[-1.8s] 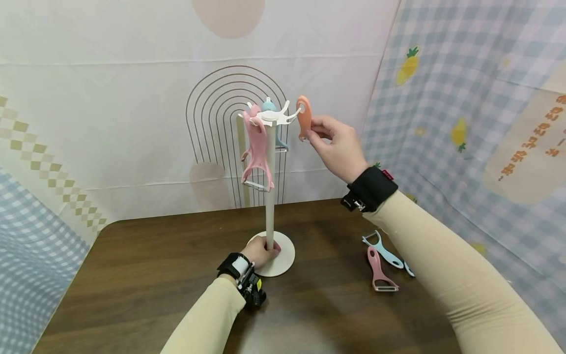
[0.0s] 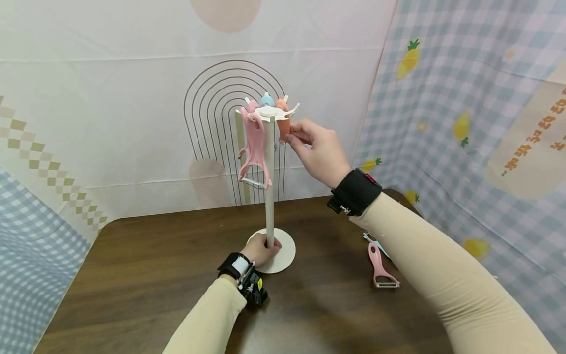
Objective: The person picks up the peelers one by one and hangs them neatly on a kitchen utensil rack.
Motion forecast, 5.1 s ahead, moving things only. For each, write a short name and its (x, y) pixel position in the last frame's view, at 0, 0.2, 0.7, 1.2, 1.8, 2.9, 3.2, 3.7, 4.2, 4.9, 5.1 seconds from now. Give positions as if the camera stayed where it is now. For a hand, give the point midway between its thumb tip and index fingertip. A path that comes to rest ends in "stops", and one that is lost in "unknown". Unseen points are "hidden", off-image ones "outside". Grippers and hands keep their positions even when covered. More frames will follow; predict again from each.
pink peeler: (379, 268) (379, 268) (379, 268) (379, 268) (379, 268) (354, 251) (344, 249) (332, 219) (329, 168) (316, 125) (314, 121)
right hand: (287, 137) (288, 136) (304, 145) (341, 213) (367, 256) (356, 251) (348, 250) (332, 220) (329, 166) (319, 132) (316, 130)

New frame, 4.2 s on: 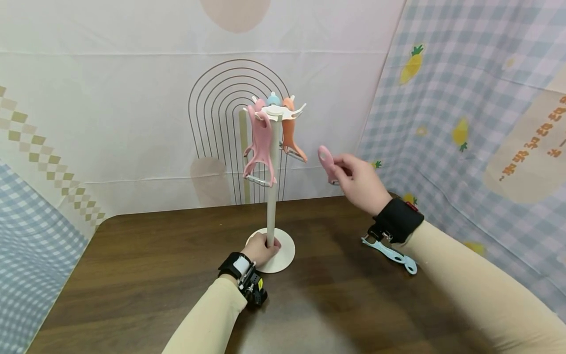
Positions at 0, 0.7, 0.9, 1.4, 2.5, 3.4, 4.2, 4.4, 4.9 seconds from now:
pink peeler: (331, 168) (320, 126) (318, 122) (309, 118) (297, 138) stops
right hand: (331, 167) (323, 132) (321, 130) (311, 129) (299, 144) (335, 193) (387, 244) (390, 248) (388, 251)

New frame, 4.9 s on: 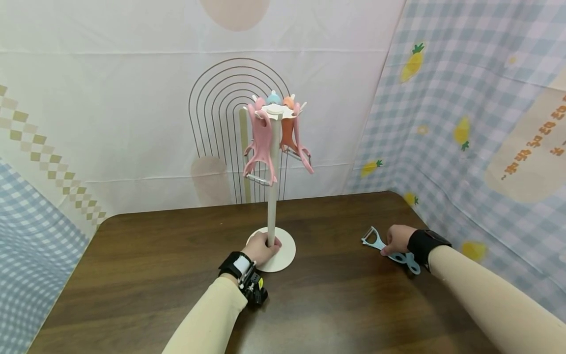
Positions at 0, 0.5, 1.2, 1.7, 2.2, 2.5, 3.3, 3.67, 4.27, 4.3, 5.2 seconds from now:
light blue peeler: (381, 246) (378, 246) (363, 239) (351, 225) (350, 192) (349, 172) (340, 153) (320, 146) (303, 144) (303, 145) (293, 150)
right hand: (389, 250) (384, 250) (368, 242) (358, 227) (359, 193) (358, 173) (347, 149) (326, 139) (304, 135) (304, 135) (302, 148)

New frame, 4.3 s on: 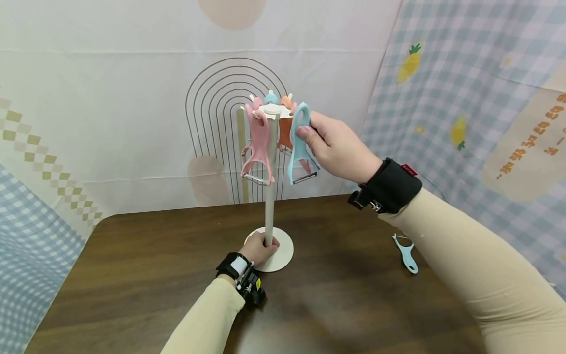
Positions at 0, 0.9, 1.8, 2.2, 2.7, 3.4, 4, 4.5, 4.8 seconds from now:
light blue peeler: (301, 145) (290, 150) stops
light blue peeler: (406, 253) (406, 253) (406, 253) (406, 253) (408, 256) (404, 254) (372, 237) (364, 231) (356, 211)
right hand: (302, 135) (300, 148) (370, 204) (400, 229) (414, 252) (405, 256) (376, 240) (366, 232) (358, 216)

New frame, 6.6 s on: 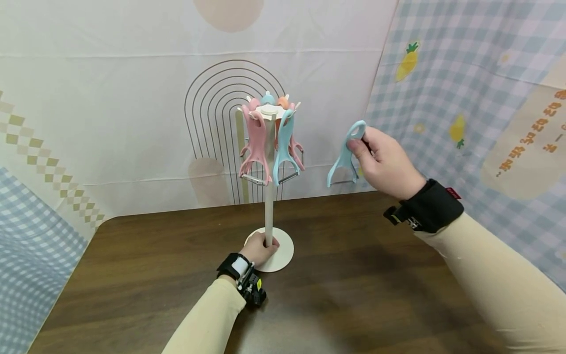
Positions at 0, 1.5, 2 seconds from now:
light blue peeler: (346, 154) (283, 147) hidden
right hand: (355, 150) (292, 142) unknown

